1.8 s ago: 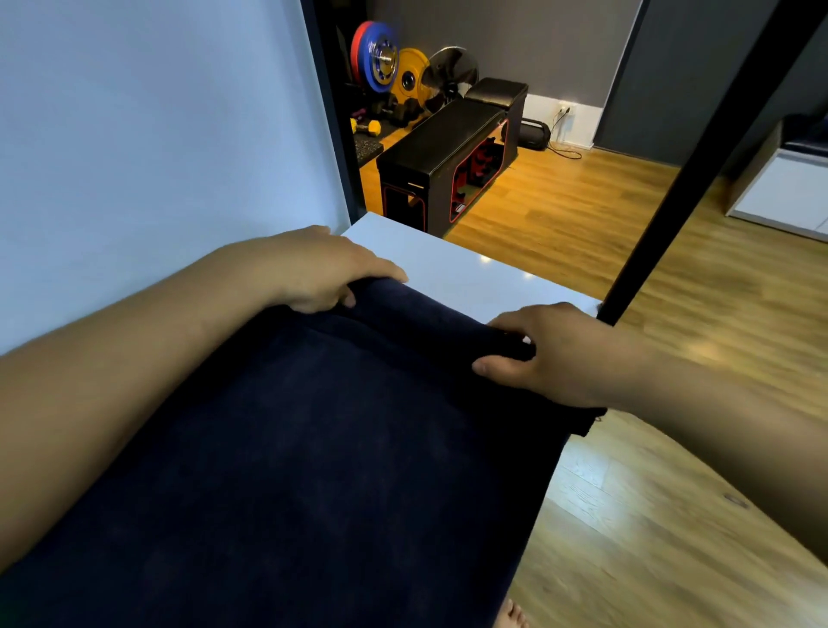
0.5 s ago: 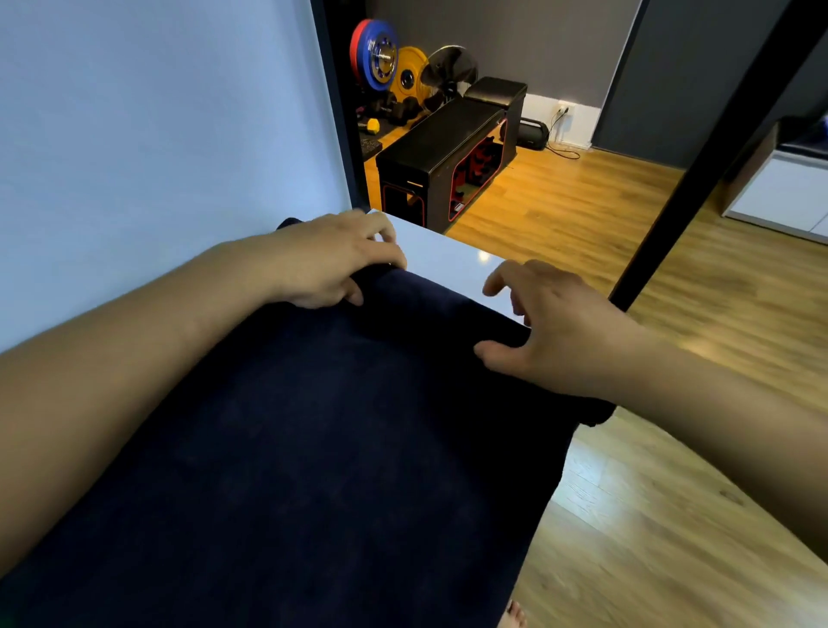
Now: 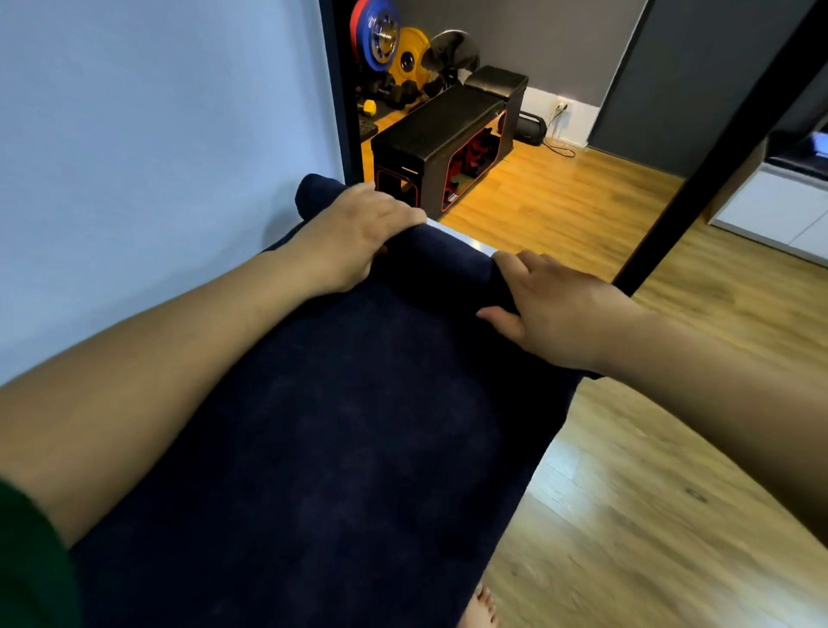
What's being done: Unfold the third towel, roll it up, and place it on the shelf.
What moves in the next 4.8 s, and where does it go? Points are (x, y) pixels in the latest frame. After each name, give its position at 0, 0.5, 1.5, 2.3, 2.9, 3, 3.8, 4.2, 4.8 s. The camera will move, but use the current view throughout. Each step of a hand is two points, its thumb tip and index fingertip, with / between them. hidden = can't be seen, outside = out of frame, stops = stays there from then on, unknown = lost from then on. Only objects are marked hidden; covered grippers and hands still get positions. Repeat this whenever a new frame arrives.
navy towel with white lettering: (356, 408) (341, 418) (374, 381) (355, 407) (381, 379) (379, 382) (359, 404) (357, 385) (353, 398)
left hand: (375, 242)/(420, 221) (343, 301)/(374, 257) (410, 261)/(445, 226) (399, 289)/(404, 245) (433, 260)/(446, 215) (422, 268)/(438, 220) (392, 257)/(392, 243) (343, 211)/(359, 201) (366, 254)/(379, 230)
right hand: (477, 309)/(500, 267) (413, 395)/(454, 312) (464, 309)/(482, 227) (413, 405)/(421, 319) (462, 303)/(480, 225) (454, 310)/(476, 229) (420, 315)/(435, 233) (408, 331)/(441, 240) (410, 361)/(425, 279)

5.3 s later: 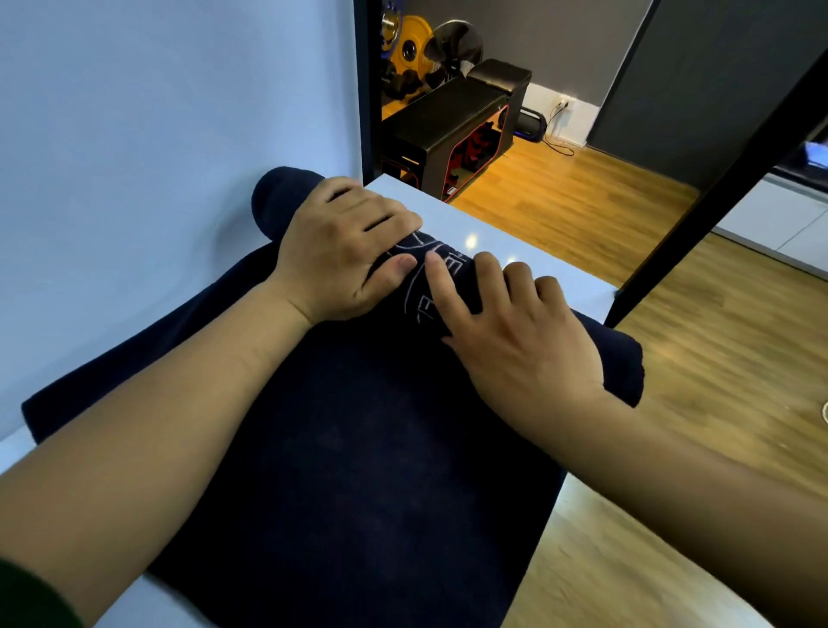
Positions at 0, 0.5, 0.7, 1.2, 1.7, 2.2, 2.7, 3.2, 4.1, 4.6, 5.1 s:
navy towel with white lettering: (382, 375) (400, 357) (421, 338) (420, 332) (402, 344) (444, 305) (439, 306) (428, 320) (440, 283) (451, 291) (455, 289)
left hand: (417, 245)/(414, 213) (431, 228)/(420, 217) (454, 207)/(445, 196) (428, 264)/(438, 206) (415, 264)/(410, 222) (455, 215)/(451, 186) (446, 226)/(442, 193) (425, 262)/(420, 212) (426, 237)/(425, 191) (431, 244)/(433, 198) (457, 264)/(428, 227)
right hand: (457, 331)/(452, 255) (447, 311)/(477, 261) (479, 280)/(504, 225) (451, 318)/(500, 241) (442, 318)/(471, 223) (476, 273)/(494, 207) (456, 306)/(486, 223) (436, 311)/(472, 219) (415, 340)/(464, 245) (474, 322)/(503, 252) (508, 315)/(485, 232)

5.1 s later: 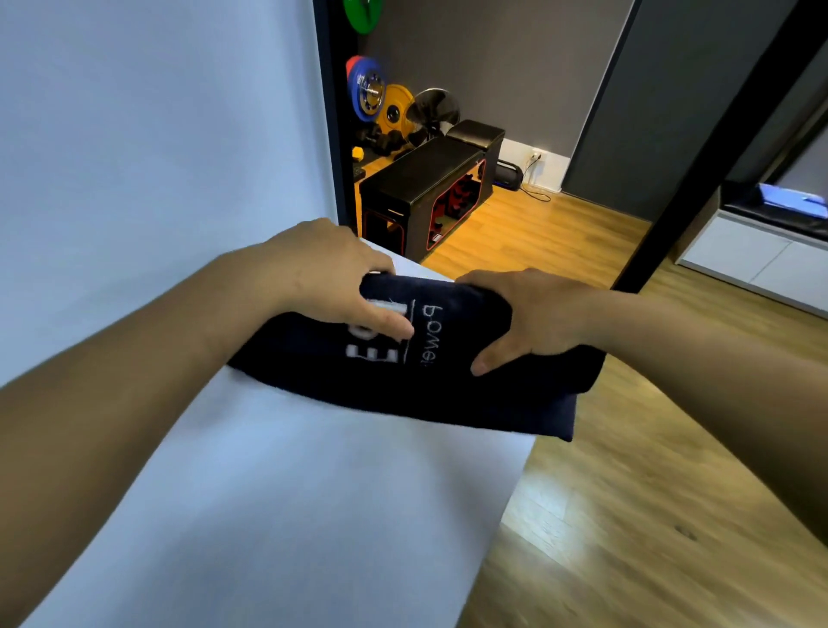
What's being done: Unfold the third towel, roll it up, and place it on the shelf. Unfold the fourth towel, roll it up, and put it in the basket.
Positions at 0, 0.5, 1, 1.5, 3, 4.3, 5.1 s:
navy towel with white lettering: (420, 347) (373, 390) (374, 476) outside hidden hidden hidden
left hand: (416, 328)/(394, 291) (389, 475)/(388, 317) (471, 582)/(389, 411) outside unknown
right hand: (468, 371)/(446, 293) (439, 355)/(397, 282) (399, 405)/(383, 357) outside/(156, 554) outside outside outside

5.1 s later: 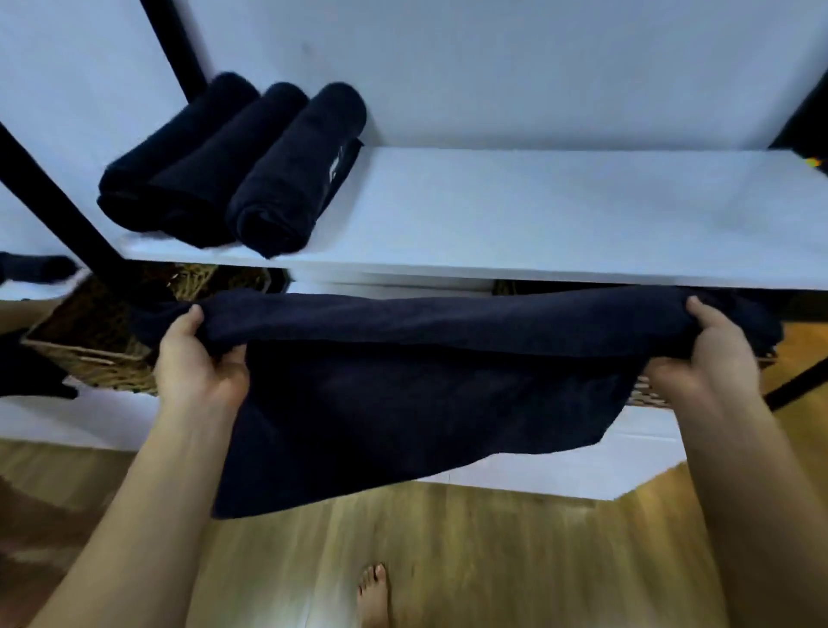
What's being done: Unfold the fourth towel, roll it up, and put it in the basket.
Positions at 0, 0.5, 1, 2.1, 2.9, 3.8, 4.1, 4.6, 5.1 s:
plain navy towel: (440, 369) (546, 253) (546, 278) (566, 263) (540, 194) (633, 243) (626, 237) (645, 251) (637, 241)
left hand: (208, 299)/(214, 293) (368, 172)/(350, 183) (434, 190)/(435, 157) (477, 139)/(463, 123) (736, 254)/(741, 228) (727, 147)/(759, 152) (740, 141)/(770, 155) (739, 135)/(742, 128) (770, 167)/(751, 162)
right hand: (691, 289)/(673, 297) outside/(823, 181) unknown

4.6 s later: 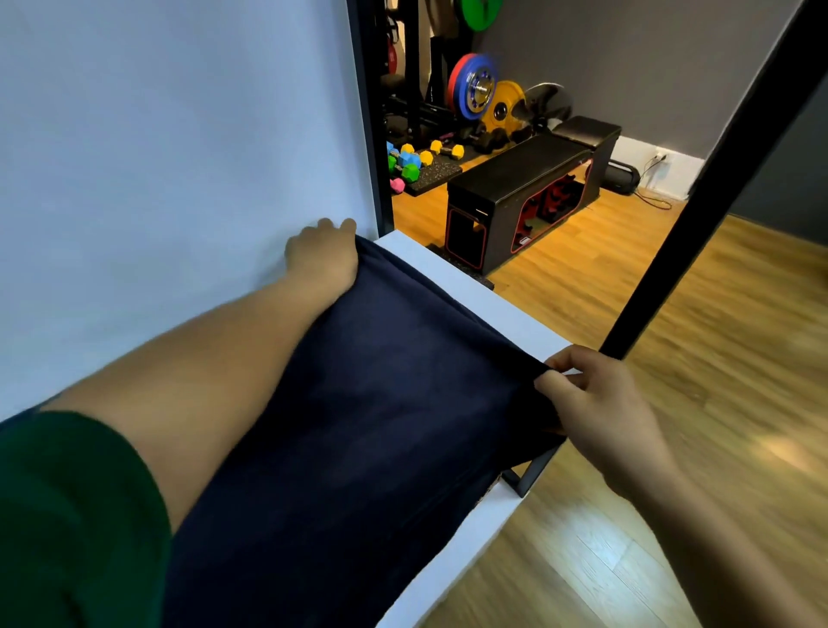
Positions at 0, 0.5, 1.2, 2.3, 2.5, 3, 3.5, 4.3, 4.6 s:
plain navy towel: (323, 460) (302, 462) (213, 538) (178, 554) (170, 558) outside outside outside outside
left hand: (338, 247)/(338, 235) (385, 277)/(370, 265) (7, 451)/(30, 430) outside outside outside outside outside unknown
right hand: (544, 377)/(537, 384) (566, 382)/(571, 418) (375, 340)/(381, 307) (274, 323)/(286, 291) (264, 372)/(272, 331) outside/(79, 528) outside unknown

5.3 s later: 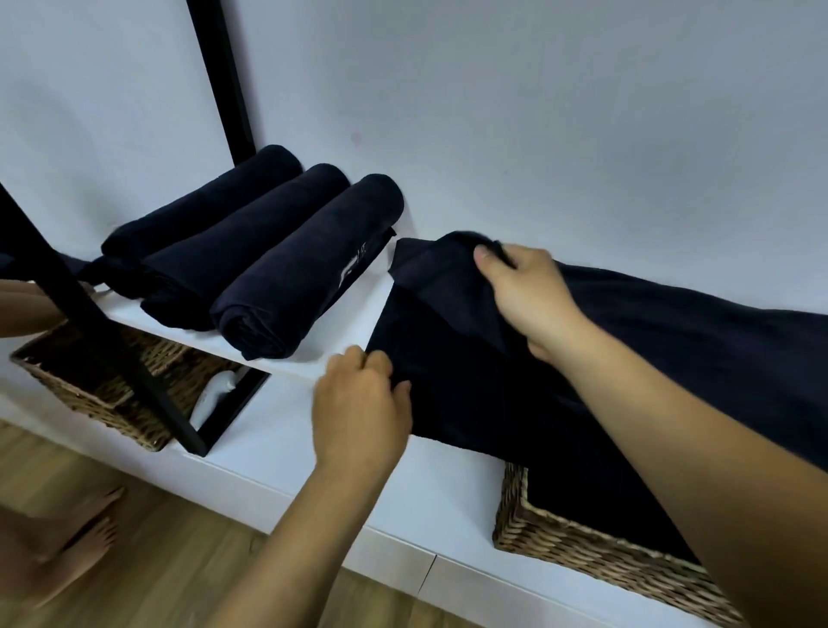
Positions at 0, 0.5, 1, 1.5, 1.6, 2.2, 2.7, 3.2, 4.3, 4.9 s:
plain navy towel: (621, 388) (599, 392) (601, 390) (617, 395) (621, 381) (626, 394) (617, 393) (619, 396) (616, 397) (604, 400)
left hand: (403, 377)/(382, 374) (376, 382)/(361, 403) (353, 396)/(344, 411) (356, 382)/(370, 364) (355, 380)/(364, 365) (381, 392)/(377, 391) (354, 381)/(340, 344) (337, 378)/(346, 368) (529, 489)/(550, 485) (325, 387)/(328, 375)
right hand: (476, 245)/(478, 281) (525, 182)/(521, 219) (379, 401)/(375, 380) (437, 415)/(443, 338) (536, 430)/(562, 348) (681, 456)/(651, 430) (739, 514)/(713, 440) outside (566, 471)/(553, 440) (538, 511)/(533, 485)

